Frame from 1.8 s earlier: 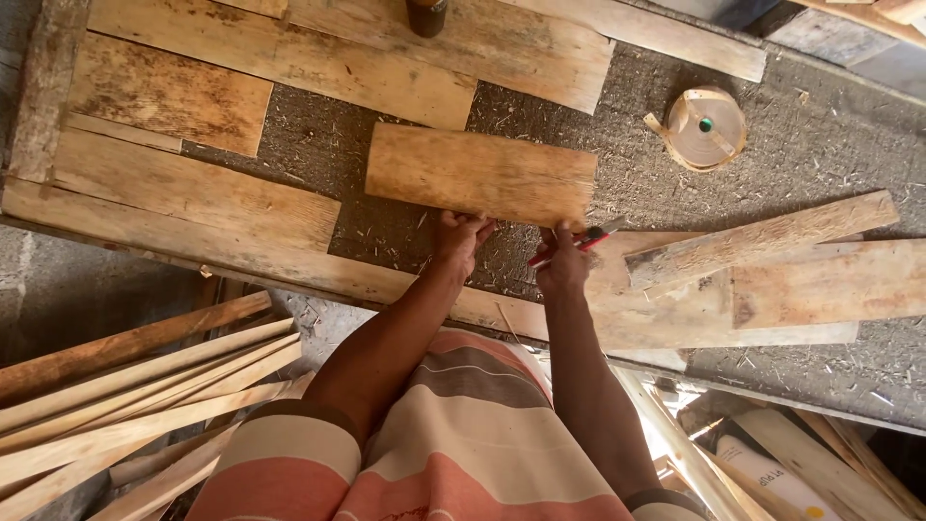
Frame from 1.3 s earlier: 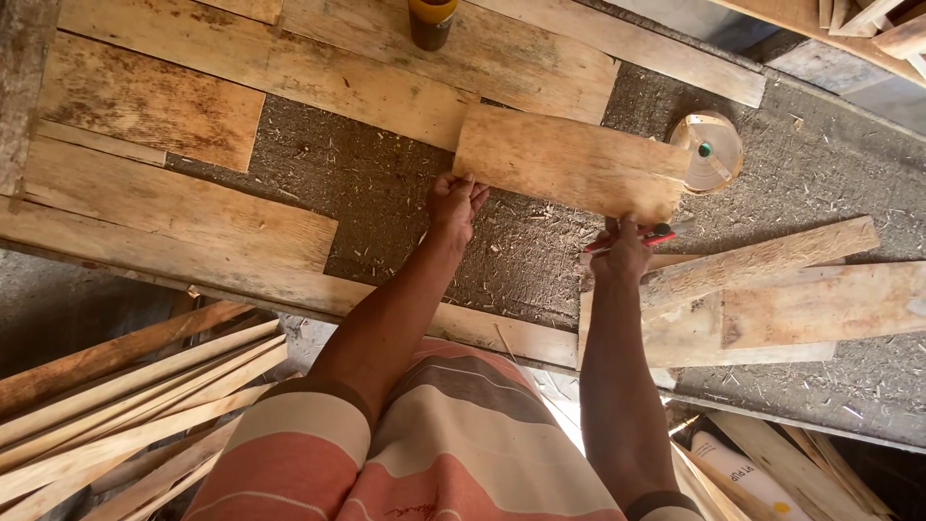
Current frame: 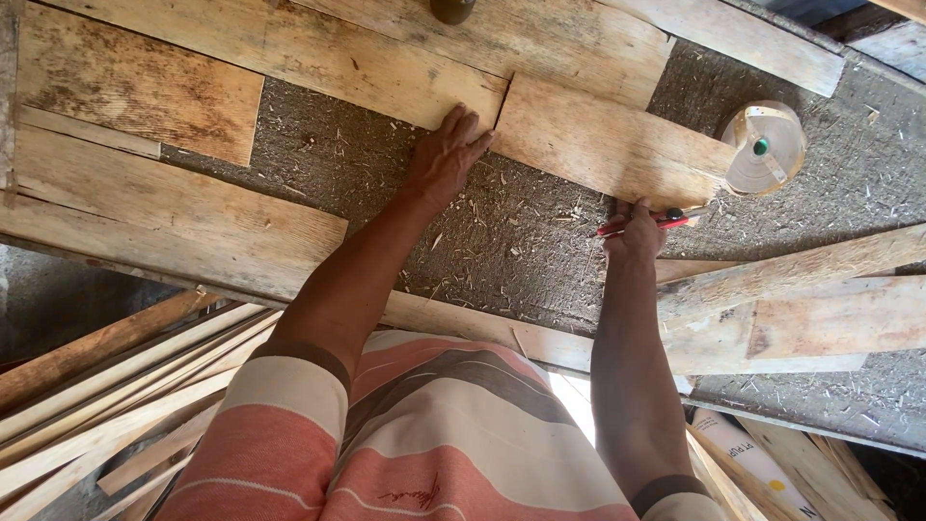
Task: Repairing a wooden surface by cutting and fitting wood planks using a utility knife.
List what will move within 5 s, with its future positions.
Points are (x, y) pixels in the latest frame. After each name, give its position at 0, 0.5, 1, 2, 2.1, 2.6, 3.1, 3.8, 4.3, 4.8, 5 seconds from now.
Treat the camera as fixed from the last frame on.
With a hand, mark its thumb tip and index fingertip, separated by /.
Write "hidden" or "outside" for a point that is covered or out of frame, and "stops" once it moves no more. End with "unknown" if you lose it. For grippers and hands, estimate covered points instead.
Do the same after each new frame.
red utility knife: (654, 221) (653, 221) (654, 218) (654, 220) (655, 220) (653, 222) (609, 163) (548, 98) stops
left hand: (440, 144)/(492, 129) (441, 141)/(491, 126) (471, 142)/(493, 131) (459, 127)/(502, 117) (458, 128)/(502, 117) (456, 131)/(499, 116) (462, 134)/(496, 113) (469, 141)/(493, 124) (460, 139)/(496, 121) stops
right hand: (649, 198)/(643, 199) (649, 198)/(642, 199) (647, 196)/(639, 201) (645, 197)/(638, 204) (645, 197)/(639, 205) (640, 197)/(634, 206) (618, 170)/(616, 163) (559, 100)/(547, 96) (557, 93)/(546, 92) stops

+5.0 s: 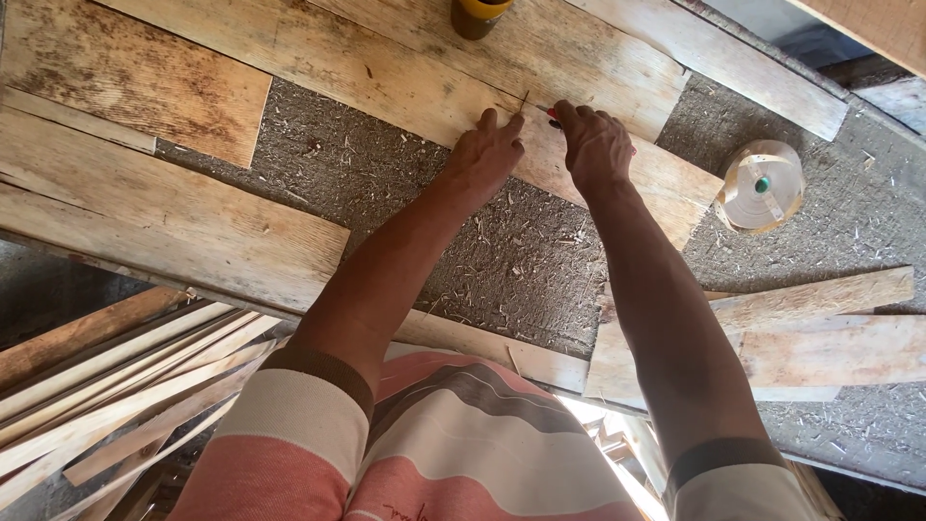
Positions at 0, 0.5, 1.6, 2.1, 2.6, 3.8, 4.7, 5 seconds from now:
short wide wood veneer plank: (619, 171) (621, 171) (617, 170) (630, 151) (583, 163) (548, 176) stops
red utility knife: (561, 119) (564, 119) (572, 115) (637, 109) (699, 81) (608, 114) (600, 128) (599, 132)
left hand: (472, 159)/(509, 142) (475, 160)/(509, 142) (482, 164)/(522, 132) (580, 168)/(566, 169) (580, 83)/(574, 86) (525, 261)/(557, 190) stops
right hand: (564, 116)/(558, 120) (568, 116)/(560, 120) (577, 114)/(570, 118) (648, 118)/(643, 105) (690, 104)/(724, 62) (612, 124)/(615, 111) (604, 145)/(612, 120) (604, 151)/(603, 132)

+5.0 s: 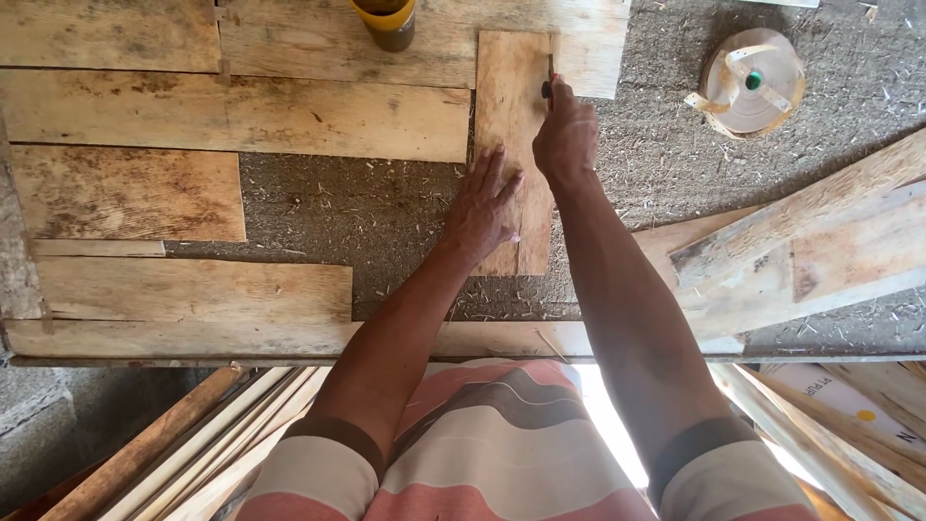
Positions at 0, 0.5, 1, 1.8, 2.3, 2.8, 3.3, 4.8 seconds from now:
red utility knife: (550, 90) (551, 105) (552, 123) (551, 146) (546, 165) (545, 178) (544, 193) (541, 246)
left hand: (518, 242)/(525, 165) (520, 239)/(527, 162) (522, 236)/(529, 159) (520, 219)/(532, 147) (507, 213)/(528, 147) (513, 213)/(525, 145) (517, 214)/(525, 142) (522, 231)/(521, 141)
right hand: (560, 107)/(555, 87) (562, 122)/(555, 101) (567, 148)/(556, 117) (564, 170)/(556, 139) (557, 185)/(548, 161) (555, 195)/(549, 174) (553, 212)/(550, 189) (549, 262)/(546, 238)

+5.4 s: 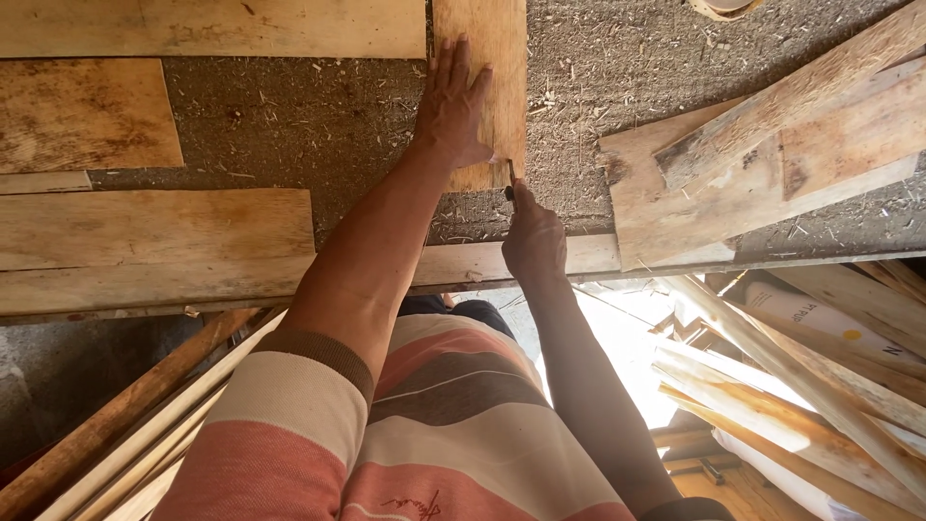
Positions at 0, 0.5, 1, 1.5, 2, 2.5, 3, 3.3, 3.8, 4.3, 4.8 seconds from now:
short wide wood veneer plank: (482, 58) (483, 55) (476, 40) (479, 49) (479, 47) (479, 46) (477, 46) (475, 44) (482, 45) (485, 51) (486, 58)
red utility knife: (514, 192) (516, 208) (519, 225) outside outside outside outside outside (517, 51) (517, 119) (516, 173)
right hand: (520, 210)/(518, 187) (522, 225)/(518, 198) (526, 234)/(521, 218) (527, 2)/outside outside outside outside (523, 16)/outside (527, 71)/(518, 50) (524, 138)/(517, 117) (523, 192)/(519, 165)

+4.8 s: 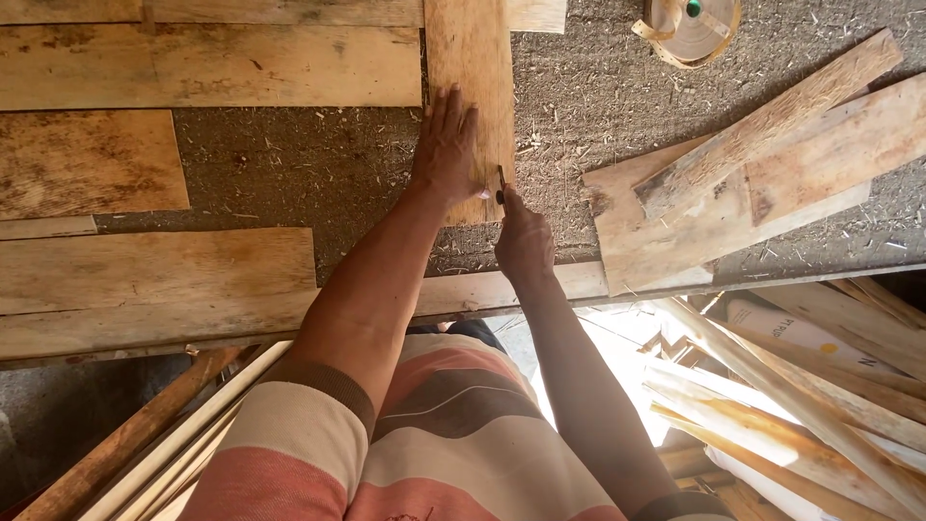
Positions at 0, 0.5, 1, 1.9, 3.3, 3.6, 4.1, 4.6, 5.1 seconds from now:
red utility knife: (503, 197) (506, 245) (523, 162) (505, 8) (504, 108) (505, 181) (526, 263) (528, 190) (537, 179)
right hand: (511, 215)/(506, 189) (514, 263)/(512, 235) (529, 172)/(524, 158) (515, 24)/outside (512, 122)/(504, 106) (512, 194)/(506, 177) (530, 280)/(538, 252) (510, 204)/(517, 209) (517, 201)/(520, 199)

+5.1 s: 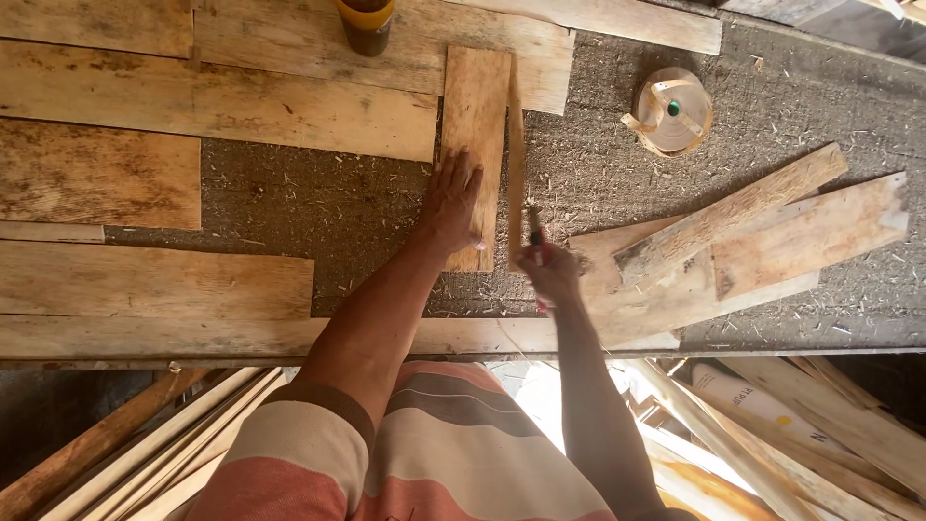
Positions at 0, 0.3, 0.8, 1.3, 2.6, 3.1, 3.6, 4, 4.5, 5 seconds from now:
short wide wood veneer plank: (473, 158) (472, 157) (477, 154) (475, 164) (477, 164) (477, 163) (479, 164) (477, 159) (475, 171) (462, 178)
red utility knife: (537, 240) (510, 247) (526, 247) (527, 247) (519, 120) (516, 116) (514, 167) (537, 212) (701, 276) (523, 269)
thin narrow wood strip: (517, 162) (504, 160) (513, 158) (511, 168) (514, 168) (514, 168) (518, 167) (528, 160) (709, 245) (721, 278)
left hand: (482, 248)/(480, 161) (479, 247)/(478, 162) (484, 243)/(482, 161) (481, 239)/(482, 166) (485, 242)/(485, 169) (485, 239)/(485, 168) (484, 240)/(485, 169) (487, 241)/(485, 166) (477, 236)/(484, 175) (428, 254)/(420, 249)
right hand: (517, 258)/(520, 257) (491, 260)/(497, 266) (501, 256)/(505, 262) (505, 258)/(508, 267) (531, 142)/(528, 106) (528, 134)/(526, 100) (522, 175)/(515, 153) (516, 224)/(544, 200) (689, 275)/(689, 275) (512, 279)/(509, 275)

